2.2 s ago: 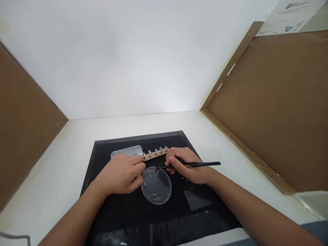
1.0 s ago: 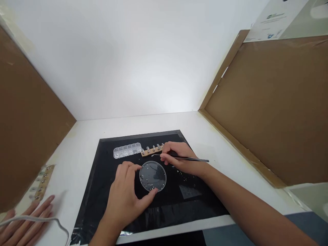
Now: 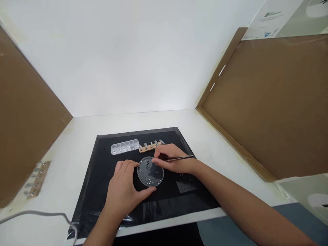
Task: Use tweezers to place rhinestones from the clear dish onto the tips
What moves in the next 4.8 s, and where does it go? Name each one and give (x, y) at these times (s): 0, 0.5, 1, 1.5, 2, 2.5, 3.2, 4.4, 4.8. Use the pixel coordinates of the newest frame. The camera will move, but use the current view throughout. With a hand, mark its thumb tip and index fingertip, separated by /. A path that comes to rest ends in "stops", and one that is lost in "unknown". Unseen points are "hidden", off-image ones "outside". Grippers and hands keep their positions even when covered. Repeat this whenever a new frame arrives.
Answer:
dark metal tweezers: (172, 159) (172, 160) (172, 156) (173, 156) (173, 156) (171, 156) (170, 155) (173, 150) (169, 154)
right hand: (152, 161)/(158, 162) (153, 166)/(159, 167) (154, 163)/(160, 164) (154, 160)/(161, 162) (155, 159)/(162, 161) (153, 159)/(160, 162) (152, 158)/(158, 161) (155, 150)/(162, 154) (153, 158)/(159, 161)

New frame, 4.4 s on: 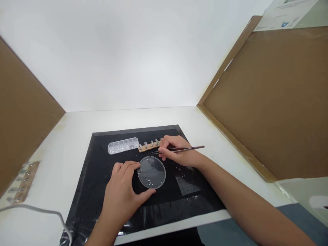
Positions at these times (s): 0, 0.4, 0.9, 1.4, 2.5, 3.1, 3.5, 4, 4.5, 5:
dark metal tweezers: (177, 150) (173, 155) (173, 157) (176, 151) (166, 145) (167, 147) (178, 150) (177, 157) (175, 158) (175, 160)
right hand: (158, 149)/(165, 154) (155, 158)/(161, 161) (154, 160)/(161, 162) (156, 150)/(162, 154) (148, 141)/(154, 146) (149, 143)/(154, 148) (158, 146)/(163, 151) (157, 155)/(164, 159) (155, 155)/(162, 159) (154, 155)/(161, 160)

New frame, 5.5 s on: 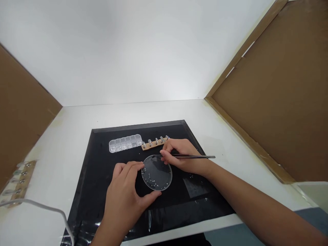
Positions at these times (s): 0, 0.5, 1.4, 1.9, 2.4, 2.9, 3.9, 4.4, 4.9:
dark metal tweezers: (184, 156) (178, 149) (175, 150) (175, 150) (189, 157) (183, 161) (186, 160) (188, 163) (188, 155)
left hand: (153, 186)/(145, 168) (153, 187)/(145, 168) (153, 186)/(146, 168) (154, 186)/(146, 168) (153, 186)/(145, 168) (153, 186)/(145, 168) (153, 186)/(145, 170) (152, 187)/(145, 172) (146, 190)/(155, 184)
right hand: (161, 151)/(169, 158) (156, 140)/(162, 147) (153, 142)/(159, 149) (154, 144)/(158, 149) (163, 152)/(170, 158) (159, 155)/(166, 160) (163, 166)/(173, 167) (164, 172)/(175, 171) (166, 157)/(176, 160)

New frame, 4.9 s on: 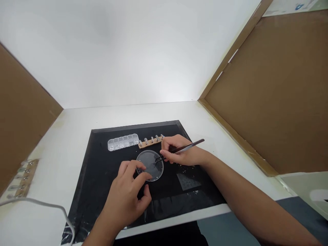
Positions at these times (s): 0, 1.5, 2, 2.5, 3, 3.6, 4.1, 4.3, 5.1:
dark metal tweezers: (179, 150) (174, 166) (172, 165) (172, 165) (173, 164) (173, 142) (171, 140) (170, 141) (175, 141)
left hand: (143, 184)/(151, 178) (135, 175)/(130, 170) (136, 172)/(131, 169) (135, 172)/(131, 168) (136, 172)/(131, 168) (135, 173)/(132, 168) (135, 174)/(133, 168) (136, 175)/(134, 169) (135, 174)/(133, 167)
right hand: (160, 152)/(170, 155) (151, 174)/(159, 173) (150, 173)/(159, 172) (150, 174)/(159, 173) (150, 172)/(159, 172) (153, 136)/(160, 141) (150, 135)/(157, 141) (149, 137)/(157, 142) (155, 137)/(161, 141)

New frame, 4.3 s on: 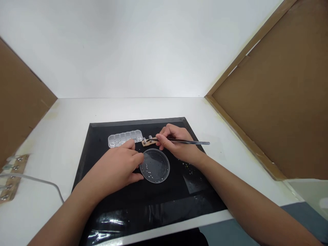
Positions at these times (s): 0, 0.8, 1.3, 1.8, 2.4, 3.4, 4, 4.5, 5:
dark metal tweezers: (179, 141) (185, 141) (188, 155) (186, 160) (184, 160) (183, 165) (183, 169) (192, 156) (184, 141)
left hand: (139, 175)/(136, 170) (138, 174)/(135, 167) (141, 175)/(138, 163) stops
right hand: (155, 136)/(163, 141) (162, 136)/(168, 141) (161, 155)/(169, 158) (160, 163)/(170, 165) (160, 165)/(169, 165) (159, 170)/(169, 170) (159, 172)/(169, 173) (164, 155)/(174, 159) (162, 135)/(169, 140)

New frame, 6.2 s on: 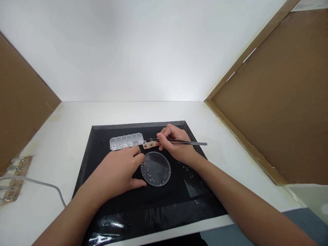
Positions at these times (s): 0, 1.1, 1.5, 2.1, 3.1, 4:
left hand: (141, 180)/(140, 167) (141, 181)/(141, 167) (141, 185)/(141, 168) (140, 181)/(140, 167) (138, 147)/(144, 139) (140, 147)/(144, 141)

